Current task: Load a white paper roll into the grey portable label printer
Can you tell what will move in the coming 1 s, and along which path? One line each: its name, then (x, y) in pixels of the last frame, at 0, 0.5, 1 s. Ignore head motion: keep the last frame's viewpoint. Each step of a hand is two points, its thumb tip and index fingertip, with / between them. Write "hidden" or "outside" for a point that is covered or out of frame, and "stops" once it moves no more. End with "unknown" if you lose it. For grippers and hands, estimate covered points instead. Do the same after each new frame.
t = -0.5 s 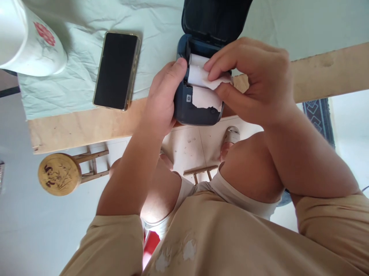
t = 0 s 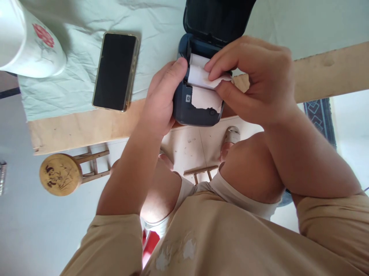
left hand: (189, 53)/(185, 83) (185, 57)/(181, 82) (182, 60)/(185, 79)
right hand: (222, 86)/(212, 87) (220, 83)/(213, 83) (209, 86)/(207, 69)

